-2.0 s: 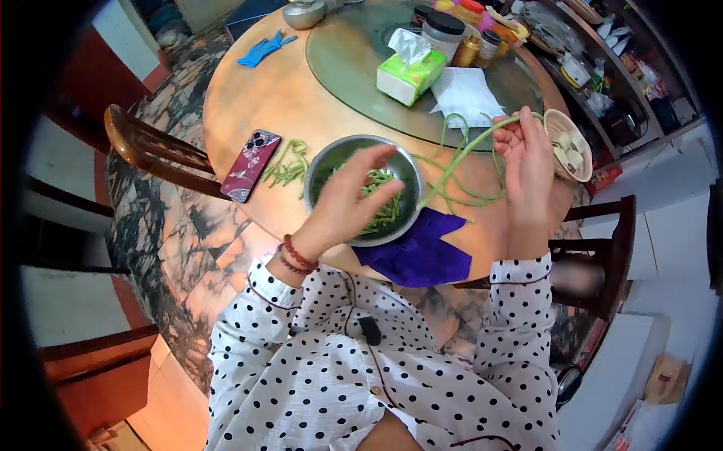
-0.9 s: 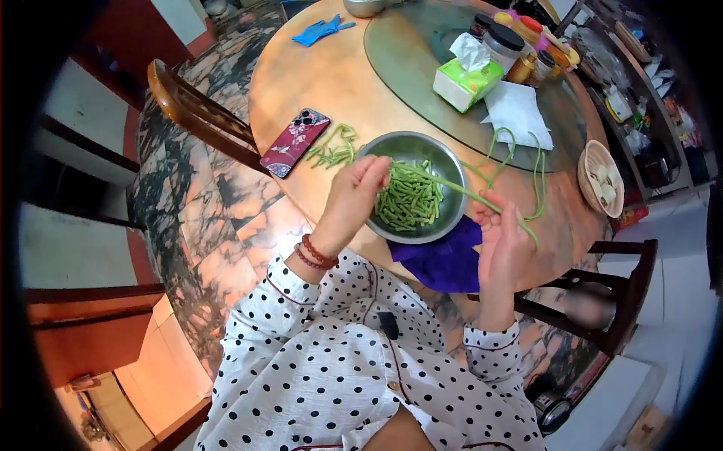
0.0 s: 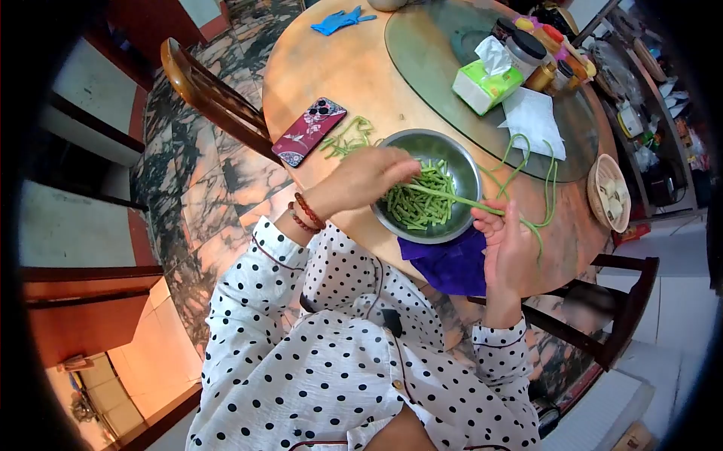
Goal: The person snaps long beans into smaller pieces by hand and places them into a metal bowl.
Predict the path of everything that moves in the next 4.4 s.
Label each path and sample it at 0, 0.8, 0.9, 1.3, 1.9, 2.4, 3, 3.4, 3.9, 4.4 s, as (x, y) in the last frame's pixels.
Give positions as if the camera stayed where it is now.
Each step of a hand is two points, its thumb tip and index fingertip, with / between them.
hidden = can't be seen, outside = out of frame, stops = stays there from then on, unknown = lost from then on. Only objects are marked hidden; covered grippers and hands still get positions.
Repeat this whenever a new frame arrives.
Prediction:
long green bean: (480, 205) (477, 274) (500, 241) (510, 230) (506, 241) (471, 255) (468, 271) (494, 221) (466, 279) (499, 216)
left hand: (415, 166)/(410, 175) (378, 122)/(386, 145) (414, 141)/(416, 171) (435, 194)/(413, 225) (441, 190)/(421, 219) (438, 164)/(425, 197) (434, 158)/(426, 184) (448, 190)/(433, 214) (439, 161)/(424, 182) (450, 188)/(440, 211)
right hand: (517, 202)/(490, 204) (461, 242)/(457, 232) (480, 224)/(472, 214) (488, 210)/(484, 204) (472, 214)/(478, 212) (448, 227)/(456, 227) (443, 234)/(452, 234) (466, 206)/(470, 204) (441, 234)/(450, 237) (463, 200)/(467, 197)

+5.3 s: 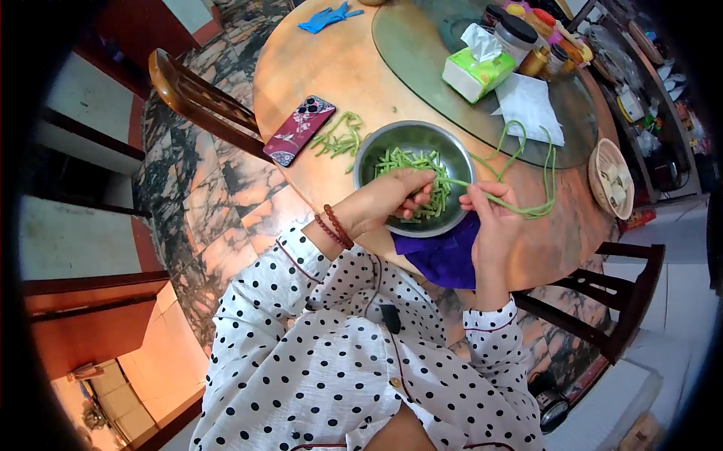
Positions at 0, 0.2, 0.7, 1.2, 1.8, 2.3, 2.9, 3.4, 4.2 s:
long green bean: (495, 200) (455, 244) (476, 215) (473, 189) (453, 192) (424, 197) (436, 185) (446, 177) (434, 180)
left hand: (434, 174)/(426, 196) (426, 159)/(424, 180) (429, 166)/(426, 187) (440, 179)/(429, 201) (436, 175)/(431, 198) (429, 163)/(422, 182) (436, 178)/(432, 186) (432, 184)/(430, 167) (426, 186)/(425, 177)
right hand: (467, 190)/(473, 186) (428, 216)/(437, 216) (447, 202)/(456, 202) (456, 186)/(459, 183) (451, 193)/(454, 187) (431, 206)/(434, 199) (445, 187)/(449, 186) (443, 186)/(454, 163) (437, 190)/(442, 187)

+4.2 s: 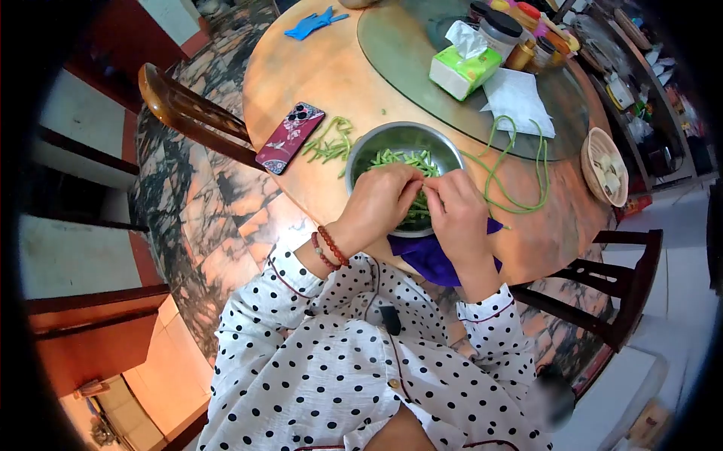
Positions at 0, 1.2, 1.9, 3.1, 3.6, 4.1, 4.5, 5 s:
long green bean: (500, 159) (497, 140) (478, 151) (476, 169) (475, 207) (486, 176) (500, 208) (468, 180)
left hand: (417, 186)/(416, 178) (354, 147)/(346, 146) (448, 201)/(443, 209) (422, 203)/(414, 216) (383, 144)/(390, 163) (424, 186)/(415, 214) (389, 146)/(388, 172) (425, 184)/(416, 211)
right hand: (429, 190)/(433, 187) (489, 144)/(498, 153) (462, 183)/(462, 184) (442, 194)/(442, 193) (440, 215)/(434, 209) (466, 183)/(456, 183) (438, 207)/(437, 201) (459, 185)/(449, 183)

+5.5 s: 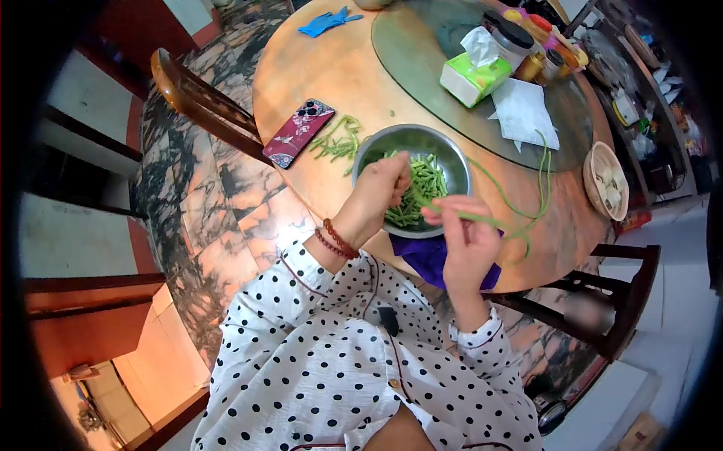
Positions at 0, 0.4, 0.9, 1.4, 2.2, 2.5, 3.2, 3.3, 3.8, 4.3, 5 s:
long green bean: (491, 222) (486, 189) (490, 215) (488, 203) (466, 235) (444, 271) (450, 251) (458, 220) (443, 242) (470, 209) (462, 189)
left hand: (407, 153)/(402, 180) (430, 178)/(431, 207) (416, 161)/(412, 186) (430, 177)/(423, 205) (426, 167)/(415, 191) (409, 149)/(403, 173) (415, 149)/(409, 176) (422, 157)/(416, 184) (420, 160)/(415, 186) (433, 193)/(426, 220) (434, 183)/(428, 210)
right hand: (445, 209)/(445, 205) (473, 184)/(463, 184) (450, 199)/(449, 198) (457, 191)/(458, 188) (434, 209)/(444, 207) (415, 238)/(423, 238) (422, 221)/(433, 222) (432, 211)/(442, 210) (420, 223)/(428, 221) (457, 207)/(463, 205) (450, 190)/(452, 187)

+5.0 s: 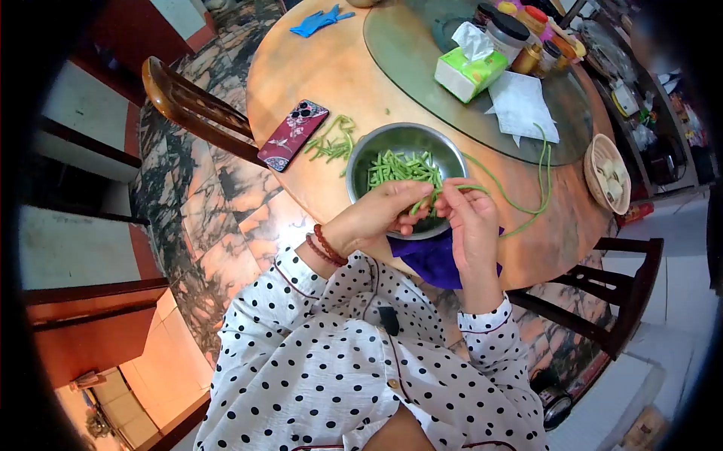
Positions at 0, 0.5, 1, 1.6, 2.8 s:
long green bean: (458, 188) (460, 193) (457, 188) (445, 169) hidden
left hand: (429, 183)/(424, 211) (423, 176)/(418, 171) (425, 178)/(418, 186) (423, 173)/(421, 162) (349, 125)/(348, 133)
right hand: (446, 190)/(448, 186) (441, 189)/(442, 185) (444, 182)/(447, 180) (452, 172)/(454, 169) (427, 187)/(428, 182)

